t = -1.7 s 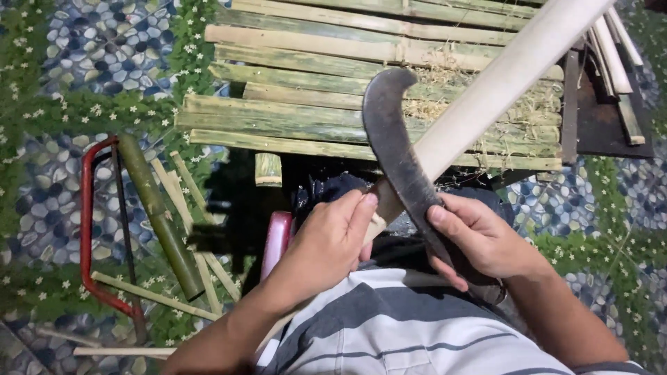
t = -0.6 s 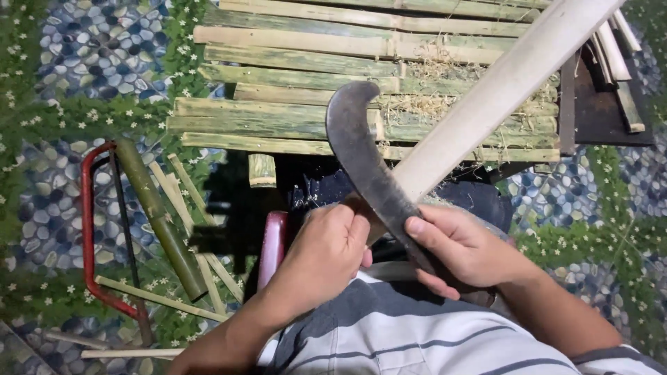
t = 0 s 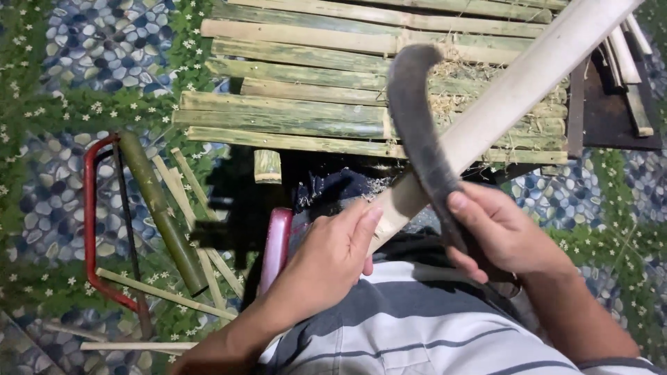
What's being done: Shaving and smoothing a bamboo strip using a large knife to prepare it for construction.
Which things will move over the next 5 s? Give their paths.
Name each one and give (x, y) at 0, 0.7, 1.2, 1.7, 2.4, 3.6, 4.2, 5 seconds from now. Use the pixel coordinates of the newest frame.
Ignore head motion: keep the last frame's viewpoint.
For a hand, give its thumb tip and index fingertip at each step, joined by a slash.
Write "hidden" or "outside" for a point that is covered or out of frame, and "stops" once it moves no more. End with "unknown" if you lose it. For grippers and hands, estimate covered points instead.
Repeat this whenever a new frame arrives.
large hooked knife: (436, 175) (419, 185) (420, 184) (432, 176) (424, 206) (401, 189) (433, 181) (519, 144)
wide pale bamboo strip: (465, 140) (464, 147) (463, 150) (460, 154) (454, 176) (421, 174) (391, 213) (405, 225)
left hand: (378, 214)/(370, 243) (378, 219)/(364, 249) (375, 224)/(363, 252) (363, 238)/(351, 264) (359, 254)/(344, 282) (322, 269)/(312, 285) (330, 265)/(317, 290) (332, 286)/(318, 300)
right hand: (453, 206)/(436, 222) (441, 214)/(441, 236) (441, 211)/(441, 236) (449, 207)/(450, 230) (460, 247)/(457, 265) (427, 221)/(418, 238) (452, 212)/(429, 225) (527, 163)/(514, 187)

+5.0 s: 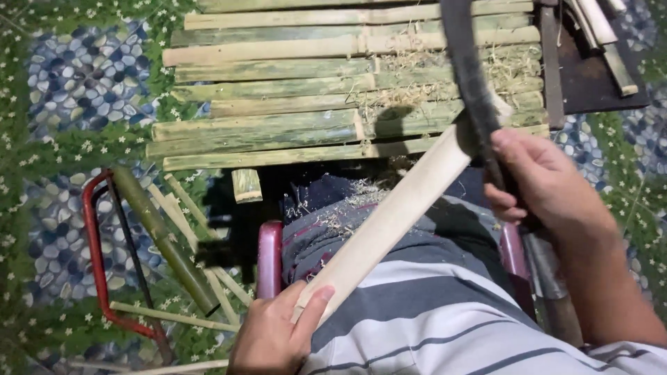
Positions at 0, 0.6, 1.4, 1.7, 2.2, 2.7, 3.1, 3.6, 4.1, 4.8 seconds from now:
large hooked knife: (487, 125) (506, 116) (410, 176) (385, 186) (408, 170) (402, 167) (404, 166) (389, 177) (377, 185) (395, 170)
wide pale bamboo strip: (390, 221) (383, 215) (382, 207) (412, 163) (423, 140) (416, 132) (419, 130) (407, 141) (402, 151) (407, 137)
left hand: (323, 292)/(314, 308) (315, 295)/(313, 304) (345, 243)/(325, 281) (349, 225)/(343, 265) (360, 196)/(349, 259) (363, 166)/(357, 244) (368, 165)/(359, 241) (355, 188)/(358, 237) (356, 234)/(349, 252) (355, 179)/(347, 230)
right hand: (497, 144)/(488, 169) (514, 121)/(515, 153) (432, 204)/(437, 227) (413, 212)/(410, 234) (428, 197)/(422, 216) (423, 197)/(428, 220) (423, 189)/(409, 207) (416, 195)/(401, 221) (403, 208)/(395, 227) (419, 198)/(414, 216)

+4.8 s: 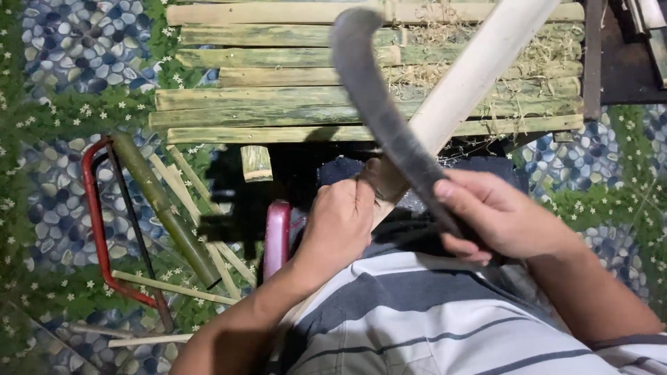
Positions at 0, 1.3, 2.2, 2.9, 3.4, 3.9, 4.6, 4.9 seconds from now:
large hooked knife: (417, 165) (404, 176) (391, 183) (451, 146) (441, 152) (451, 146) (437, 153) (451, 147)
wide pale bamboo strip: (434, 127) (428, 143) (422, 149) (409, 160) (404, 178) (407, 167) (399, 178) (403, 182)
left hand: (371, 171)/(359, 225) (360, 206)/(368, 236) (363, 193)/(366, 237) (373, 181)/(361, 236) (375, 185)/(364, 237) (370, 186)/(363, 239) (359, 202)/(353, 254) (358, 211)/(359, 259)
right hand: (442, 197)/(434, 216) (434, 207)/(408, 218) (423, 212)/(413, 234) (471, 172)/(469, 198) (465, 182)/(454, 203) (471, 175)/(468, 200) (459, 183)/(446, 206) (473, 175)/(460, 198)

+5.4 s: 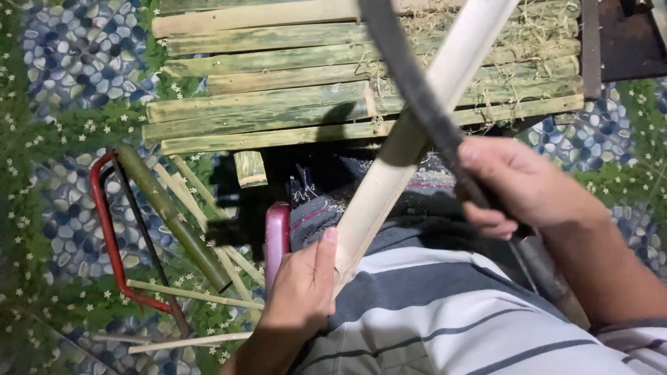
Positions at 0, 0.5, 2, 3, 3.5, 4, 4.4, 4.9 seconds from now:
large hooked knife: (443, 133) (456, 124) (491, 103) (463, 70) (548, 107) (465, 115) (481, 111) (516, 113)
wide pale bamboo strip: (384, 183) (381, 188) (383, 205) (418, 189) (368, 181) (366, 192) (379, 202) (401, 196)
left hand: (329, 232)/(335, 283) (328, 249)/(324, 306) (313, 288)/(318, 269) (338, 315)/(315, 286) (308, 259)/(311, 309) (311, 282)/(306, 267) (309, 296)/(308, 274) (331, 313)/(312, 283)
right hand: (466, 158)/(472, 194) (476, 147)/(482, 186) (498, 105)/(503, 153) (482, 119)/(448, 157) (552, 90)/(551, 144) (474, 122)/(485, 163) (489, 112)/(499, 161) (518, 87)/(518, 140)

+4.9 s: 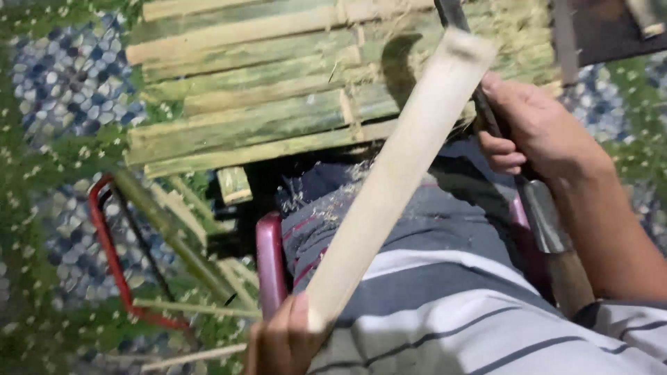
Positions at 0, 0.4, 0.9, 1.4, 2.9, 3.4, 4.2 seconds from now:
large hooked knife: (484, 106) (491, 102) (355, 182) (374, 170) (377, 171) (347, 199) (343, 213)
wide pale bamboo strip: (381, 198) (350, 195) (379, 163) (359, 210) (366, 211) (379, 177) (370, 182)
left hand: (321, 321)/(301, 293) (297, 305)/(288, 280) (323, 256)/(325, 281) (319, 272)/(328, 293) (315, 300)/(319, 296) (323, 272)/(325, 267) (327, 233)/(328, 271)
right hand: (482, 81)/(489, 132) (490, 81)/(504, 130) (381, 201)/(372, 218) (392, 189)/(378, 204) (395, 195)/(378, 212) (378, 225)/(350, 218) (360, 264)/(359, 249)

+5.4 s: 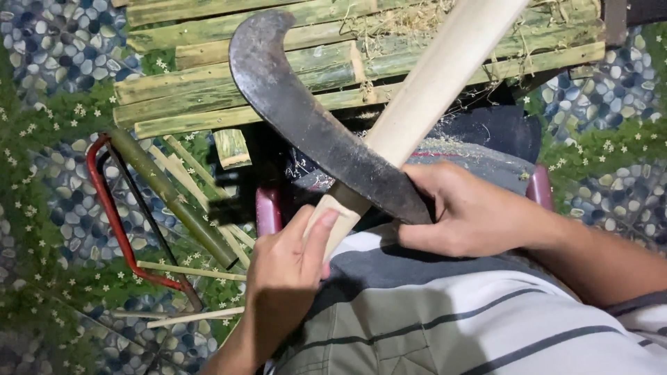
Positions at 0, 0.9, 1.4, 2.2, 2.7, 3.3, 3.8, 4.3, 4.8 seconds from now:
large hooked knife: (363, 171) (361, 179) (365, 170) (360, 172) (371, 149) (360, 173) (364, 169) (379, 148) (360, 166)
wide pale bamboo strip: (394, 138) (392, 144) (391, 137) (389, 145) (339, 199) (391, 148) (341, 212) (348, 201) (386, 147)
left hand: (324, 221)/(325, 243) (326, 213)/(332, 232) (314, 240)/(321, 256) (330, 213)/(325, 243) (283, 281)/(297, 305) (339, 199)/(331, 237) (298, 267)/(312, 276) (302, 267)/(312, 283) (329, 233)/(339, 250)
right hand: (403, 230)/(388, 220) (404, 234)/(403, 225) (397, 231)/(403, 214) (392, 229)/(382, 225) (404, 211)/(414, 203) (396, 229)/(381, 227) (392, 230)/(375, 212) (410, 179)/(365, 159) (397, 202)/(358, 198)

